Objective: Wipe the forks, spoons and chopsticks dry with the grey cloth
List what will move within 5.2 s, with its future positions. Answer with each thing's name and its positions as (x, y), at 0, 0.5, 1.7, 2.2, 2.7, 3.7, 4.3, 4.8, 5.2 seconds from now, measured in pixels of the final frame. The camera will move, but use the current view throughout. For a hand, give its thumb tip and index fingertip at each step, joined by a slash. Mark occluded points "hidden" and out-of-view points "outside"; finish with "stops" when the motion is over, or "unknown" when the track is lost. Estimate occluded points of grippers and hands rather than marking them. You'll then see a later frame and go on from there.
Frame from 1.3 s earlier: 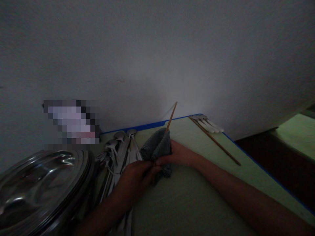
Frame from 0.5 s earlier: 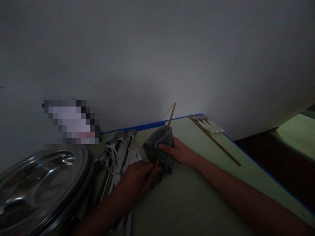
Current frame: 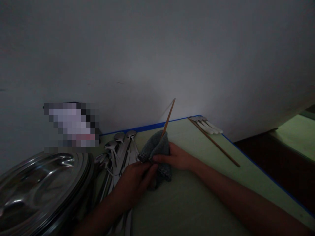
wooden chopstick: (163, 134) (163, 148) (156, 149) (157, 151) (154, 150) (152, 147) (154, 147) (151, 148) (149, 144)
grey cloth: (157, 155) (160, 149) (158, 127) (160, 128) (157, 129) (152, 130) (153, 140) (152, 138) (155, 128)
left hand: (156, 167)/(154, 182) (160, 179)/(155, 188) (155, 171)/(152, 178) (155, 174)/(151, 182) (155, 174)/(152, 179) (155, 173)/(155, 172) (154, 167)/(149, 182) (152, 164)/(148, 179) (150, 160)/(148, 177)
right hand: (154, 160)/(150, 151) (163, 135)/(160, 140) (161, 116)/(159, 120) (163, 114)/(161, 120) (160, 114)/(156, 118) (156, 115)/(152, 117) (162, 127)/(155, 126) (162, 127)/(157, 127) (165, 122)/(160, 119)

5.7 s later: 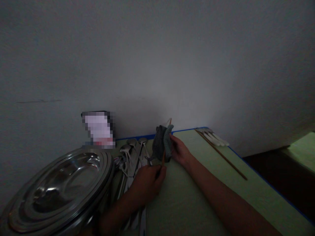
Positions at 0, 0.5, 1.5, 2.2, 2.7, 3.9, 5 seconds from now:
wooden chopstick: (164, 152) (163, 155) (164, 158) (164, 159) (164, 160) (168, 163) (171, 167)
grey cloth: (162, 144) (162, 147) (162, 148) (162, 148) (163, 148) (173, 147) (171, 149)
left hand: (165, 168)/(164, 180) (166, 169)/(164, 181) (167, 170)/(164, 181) (167, 172)/(163, 183) (167, 172)/(163, 184) (169, 178)/(163, 188) (170, 176)/(164, 186)
right hand: (167, 136)/(165, 134) (165, 137)/(164, 129) (167, 138)/(167, 125) (167, 138)/(167, 125) (166, 136)/(165, 135) (173, 132)/(172, 137) (171, 131)/(168, 136)

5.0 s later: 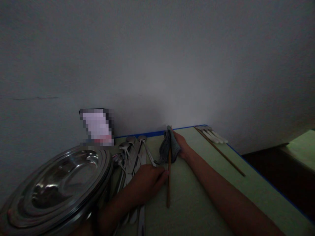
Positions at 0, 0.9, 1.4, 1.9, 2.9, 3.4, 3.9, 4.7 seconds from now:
left hand: (168, 174)/(163, 184) (168, 176)/(163, 183) (169, 176)/(164, 183) (170, 177)/(162, 185) (170, 176)/(163, 185) (170, 178)/(163, 186) (164, 179)/(168, 173) (163, 180)/(167, 182)

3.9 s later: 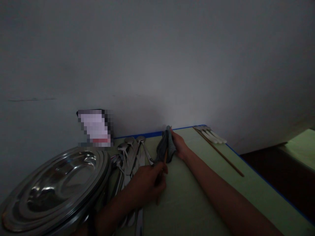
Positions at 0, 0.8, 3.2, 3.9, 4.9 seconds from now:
wooden chopstick: (164, 163) (164, 162) (171, 155) (167, 156) (166, 158)
grey cloth: (166, 146) (166, 146) hidden (165, 150) (163, 155)
left hand: (162, 178)/(167, 172) (161, 179)/(165, 181) (170, 187)/(175, 183) (174, 194)/(176, 190) (177, 199)/(176, 188)

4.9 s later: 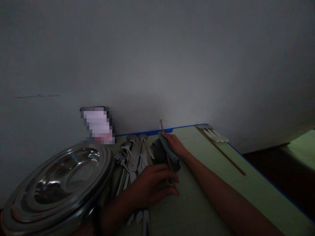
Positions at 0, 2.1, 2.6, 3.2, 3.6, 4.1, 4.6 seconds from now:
wooden chopstick: (168, 155) (170, 153) (168, 150) (168, 150) (165, 148) (163, 144) (167, 144)
grey cloth: (165, 153) (171, 146) (165, 150) (165, 150) (162, 146) (159, 145) (169, 147)
left hand: (179, 195)/(178, 185) (175, 190)/(171, 186) (175, 185)/(173, 175) (173, 178)/(162, 187) (168, 166)/(161, 180) (165, 164)/(163, 181) (169, 169)/(163, 180)
right hand: (162, 133)/(160, 141) (170, 127)/(165, 133) (165, 137)/(162, 141) (162, 134)/(160, 140) (164, 131)/(160, 138) (165, 136)/(162, 135) (168, 133)/(166, 133)

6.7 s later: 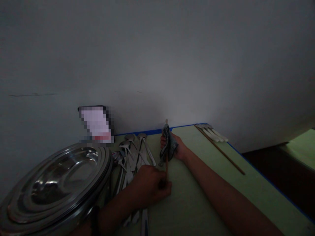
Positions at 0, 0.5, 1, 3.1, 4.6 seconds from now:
wooden chopstick: (167, 155) (168, 155) (174, 159) (171, 157) (174, 157)
grey cloth: (168, 144) (169, 144) (181, 137) (172, 139) (179, 138)
left hand: (167, 184)/(162, 190) (170, 177)/(166, 180) (166, 187)/(163, 191) (167, 185)/(161, 194) (167, 187)/(161, 192)
right hand: (166, 130)/(165, 134) (167, 130)/(167, 134) (179, 126)/(180, 131) (174, 127)/(172, 129) (181, 124)/(180, 129)

